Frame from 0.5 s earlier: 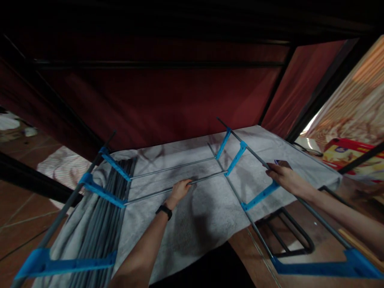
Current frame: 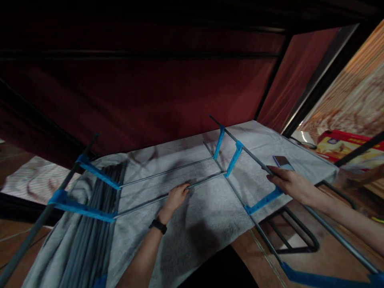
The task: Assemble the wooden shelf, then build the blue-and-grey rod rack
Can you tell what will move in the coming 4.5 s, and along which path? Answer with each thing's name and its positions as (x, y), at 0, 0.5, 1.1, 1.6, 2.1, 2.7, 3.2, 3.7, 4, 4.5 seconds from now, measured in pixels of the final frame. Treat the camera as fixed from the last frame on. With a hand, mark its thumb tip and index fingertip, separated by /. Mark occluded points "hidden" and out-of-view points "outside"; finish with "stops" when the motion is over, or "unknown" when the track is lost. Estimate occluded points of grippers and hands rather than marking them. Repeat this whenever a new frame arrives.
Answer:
grey side frame with blue brackets: (247, 178) (249, 179) (253, 179) (253, 180) (255, 180) (256, 183) (255, 184) (251, 182) (246, 175) (241, 173)
left hand: (187, 191)/(191, 187) (214, 181)/(217, 171) (232, 174)/(231, 174) unknown
right hand: (268, 175)/(263, 170) (268, 177)/(263, 171) (249, 220)/(243, 197) (227, 169)/(225, 169) (225, 172)/(225, 173) (225, 173)/(225, 173) (226, 176)/(225, 173) (229, 160)/(229, 160) (215, 157)/(215, 157) (211, 157)/(213, 157)

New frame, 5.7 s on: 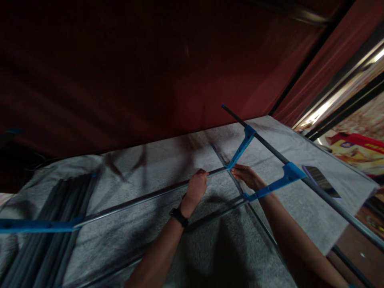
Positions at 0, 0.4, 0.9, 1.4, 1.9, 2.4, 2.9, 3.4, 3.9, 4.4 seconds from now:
grey side frame with blue brackets: (287, 204) (285, 204) (283, 205) (283, 211) (286, 209) (278, 193) (276, 186) (293, 193) (297, 200) (298, 203)
grey side frame with blue brackets: (30, 252) (30, 252) (30, 252) (30, 252) (30, 252) (30, 252) (30, 252) outside outside outside
grey metal rod: (180, 234) (180, 234) (180, 234) (169, 252) (173, 246) (184, 237) (184, 247) (195, 260) (210, 273) (208, 270)
grey metal rod: (162, 192) (161, 193) (161, 194) (167, 221) (167, 221) (167, 221) (167, 221) (181, 238) (195, 242) (190, 232)
left hand: (205, 179)/(210, 177) (205, 179)/(209, 177) (205, 179)/(208, 174) (193, 232)/(193, 220) (190, 233)/(192, 223) (196, 233)/(197, 226) outside outside outside outside
right hand: (231, 171)/(230, 171) (230, 171)/(229, 170) (242, 170)/(236, 168) (254, 206)/(248, 200) (256, 206)/(247, 199) (254, 201)/(250, 194) (251, 196)/(248, 193) (263, 204)/(259, 203) (272, 215)/(267, 210) (271, 213)/(269, 212)

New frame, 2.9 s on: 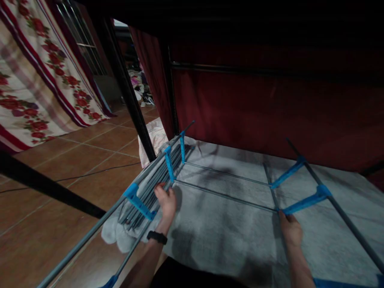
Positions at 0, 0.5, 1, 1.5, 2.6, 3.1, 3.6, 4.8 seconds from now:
grey side frame with blue brackets: (313, 219) (332, 233) (336, 245) (339, 252) (350, 269) (353, 263) (351, 263) (312, 213)
grey side frame with blue brackets: (157, 182) (154, 187) (149, 204) (149, 205) (156, 191) (153, 188) (151, 190) hidden
grey metal rod: (222, 195) (225, 205) (229, 219) (227, 220) (224, 218) (224, 218) (225, 218) (228, 226)
grey metal rod: (226, 174) (228, 181) (231, 191) (229, 189) (226, 186) (228, 187) (227, 186) (233, 193)
left hand: (172, 188)/(169, 181) (170, 185)/(171, 184) (171, 198)/(170, 200) (171, 200)/(169, 205) (189, 204)/(184, 194) (184, 174)/(182, 172) (183, 176)/(181, 175) unknown
right hand: (281, 213)/(281, 215) (291, 224)/(288, 227) (297, 239)/(297, 242) (297, 240)/(298, 245) (283, 230)/(291, 223) (281, 204)/(283, 197) (282, 206)/(282, 200) (285, 210)/(291, 212)

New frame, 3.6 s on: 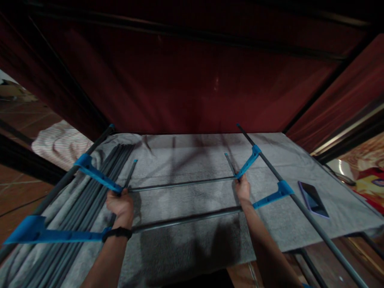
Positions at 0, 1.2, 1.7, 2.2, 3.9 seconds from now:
grey side frame with blue brackets: (283, 212) (257, 180) (272, 204) (298, 239) (298, 239)
grey side frame with blue brackets: (66, 236) hidden (48, 270) outside outside
grey metal rod: (187, 219) (196, 218) (193, 223) (190, 233) (190, 233)
grey metal rod: (182, 184) (195, 185) (189, 189) (187, 194) (187, 194)
right hand: (237, 181)/(237, 174) (240, 182)/(245, 181) (239, 183)/(241, 180) (240, 220)/(239, 207) (240, 225)/(255, 212)

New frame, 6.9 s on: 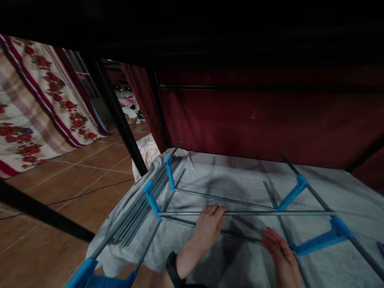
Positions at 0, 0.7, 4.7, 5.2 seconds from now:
grey metal rod: (240, 213) (240, 207) (229, 210) (228, 211)
left hand: (223, 217)/(228, 215) (211, 208)/(222, 204) (183, 206)/(181, 198) (182, 204)/(185, 205)
right hand: (270, 239)/(268, 232) (279, 222)/(278, 214) unknown

